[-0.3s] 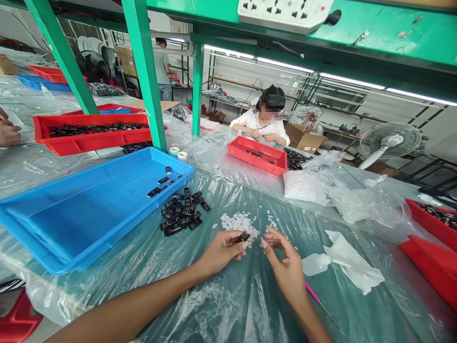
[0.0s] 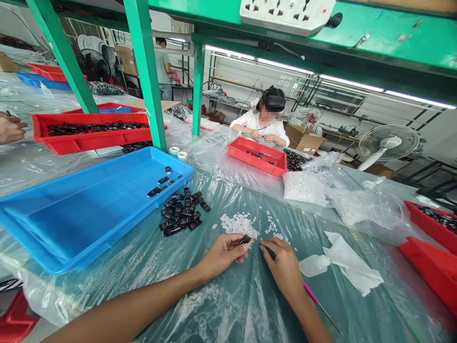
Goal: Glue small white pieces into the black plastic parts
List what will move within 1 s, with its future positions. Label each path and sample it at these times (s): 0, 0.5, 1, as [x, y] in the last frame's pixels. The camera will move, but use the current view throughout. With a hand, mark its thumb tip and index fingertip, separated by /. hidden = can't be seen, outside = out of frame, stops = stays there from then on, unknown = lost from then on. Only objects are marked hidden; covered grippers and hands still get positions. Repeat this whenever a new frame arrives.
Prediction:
black plastic part: [244, 240] [246, 251] [247, 251]
left hand: [253, 245]/[253, 250] [258, 261]/[263, 251] [259, 258]/[258, 268]

